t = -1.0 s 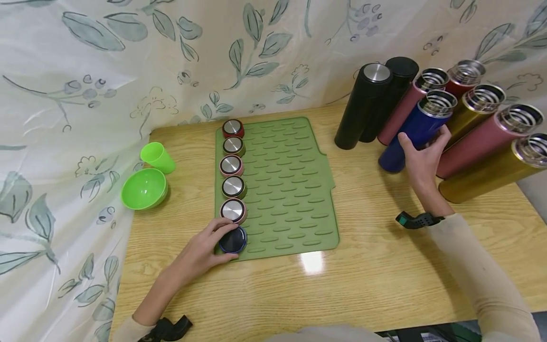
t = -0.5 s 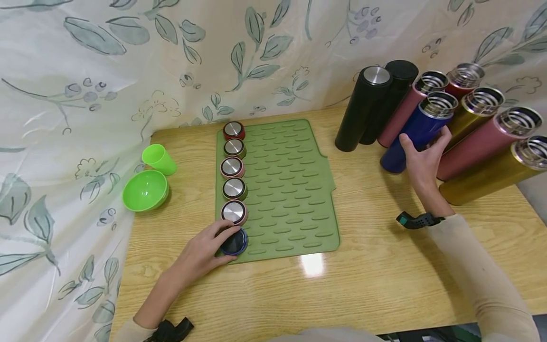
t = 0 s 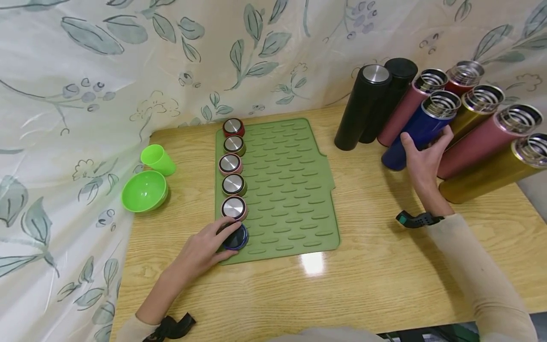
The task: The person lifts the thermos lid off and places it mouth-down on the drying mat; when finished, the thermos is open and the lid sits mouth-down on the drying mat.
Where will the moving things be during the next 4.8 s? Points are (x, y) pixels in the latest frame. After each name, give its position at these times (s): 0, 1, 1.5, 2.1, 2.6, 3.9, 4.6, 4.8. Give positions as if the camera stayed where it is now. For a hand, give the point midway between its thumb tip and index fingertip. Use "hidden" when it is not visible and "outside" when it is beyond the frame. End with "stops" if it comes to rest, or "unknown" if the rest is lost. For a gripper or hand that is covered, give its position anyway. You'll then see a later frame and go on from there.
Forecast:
left hand: (241, 240) (231, 242) (203, 215) (203, 211) (210, 211) (202, 209) stops
right hand: (426, 126) (433, 132) (427, 137) (408, 134) (380, 127) (364, 111) stops

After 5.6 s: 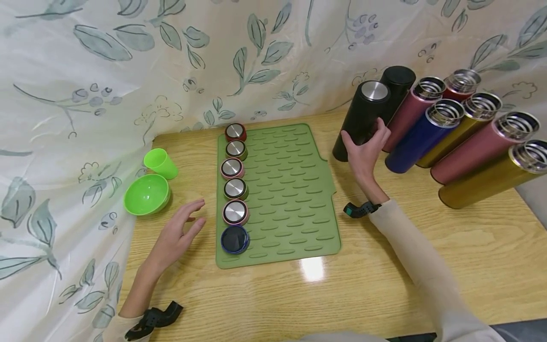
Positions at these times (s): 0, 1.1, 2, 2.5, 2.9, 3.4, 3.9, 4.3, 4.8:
dark green-black thermos: (360, 123) (356, 129) (334, 214) (323, 191) (337, 227) (326, 193) (341, 230) (322, 195) (341, 173)
black lid with silver top: (373, 93) (367, 94) (303, 187) (295, 182) (308, 201) (294, 182) (299, 218) (283, 191) (242, 246)
left hand: (204, 212) (208, 206) (316, 196) (309, 189) (309, 202) (297, 186) (302, 225) (292, 197) (253, 250)
right hand: (362, 121) (354, 126) (334, 214) (318, 187) (332, 229) (317, 194) (331, 233) (316, 196) (341, 174)

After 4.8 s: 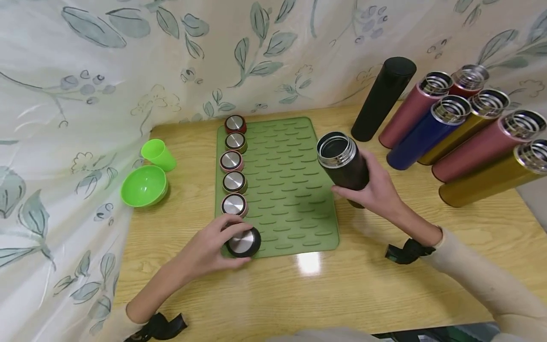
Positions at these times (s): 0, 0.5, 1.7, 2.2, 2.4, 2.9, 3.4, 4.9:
dark blue thermos lid: (233, 235) (233, 235) (233, 231) (231, 226) stops
dark green-black thermos: (345, 168) (344, 167) (346, 164) (373, 148) (383, 144) (393, 138) (416, 149) (452, 153)
black lid with silver top: (243, 241) (230, 261) (238, 262) (234, 254) (232, 251) stops
left hand: (253, 245) (240, 267) (246, 263) (242, 256) (241, 252) (239, 251) (232, 246) (216, 228)
right hand: (344, 169) (342, 167) (346, 162) (371, 145) (381, 139) (393, 134) (414, 144) (456, 147)

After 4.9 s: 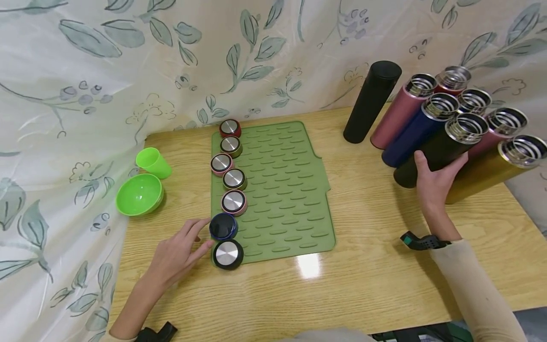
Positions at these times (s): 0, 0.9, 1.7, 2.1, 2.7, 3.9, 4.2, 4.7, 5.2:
matte black thermos: (369, 107) (369, 107) (369, 107) (369, 107) (367, 111) (321, 167) (316, 220) (315, 227) (325, 235)
all-black thermos lid: (385, 73) (385, 73) (385, 73) (385, 73) (384, 73) (299, 158) (287, 215) (287, 219) (292, 214)
left hand: (212, 232) (211, 223) (218, 222) (218, 222) (219, 203) (243, 184) (292, 226) (297, 233) (295, 224)
right hand: (443, 145) (442, 162) (400, 128) (403, 86) (387, 62) (309, 166) (298, 223) (298, 230) (304, 231)

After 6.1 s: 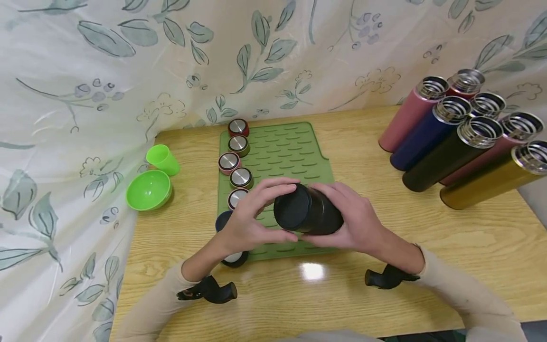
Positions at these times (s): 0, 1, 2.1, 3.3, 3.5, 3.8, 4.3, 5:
black lid with silver top: (233, 257) (233, 257) (233, 257) (247, 246) (250, 248) stops
matte black thermos: (322, 213) (316, 223) (376, 173) (393, 164) (400, 170) (410, 179) (429, 187) (459, 182)
all-black thermos lid: (293, 208) (287, 219) (235, 274) (223, 271) (223, 266) (222, 256) stops
left hand: (299, 217) (299, 220) (244, 273) (232, 274) (232, 268) (231, 257) stops
right hand: (306, 218) (301, 223) (376, 156) (398, 147) (405, 154) (415, 164) (440, 171) (484, 168)

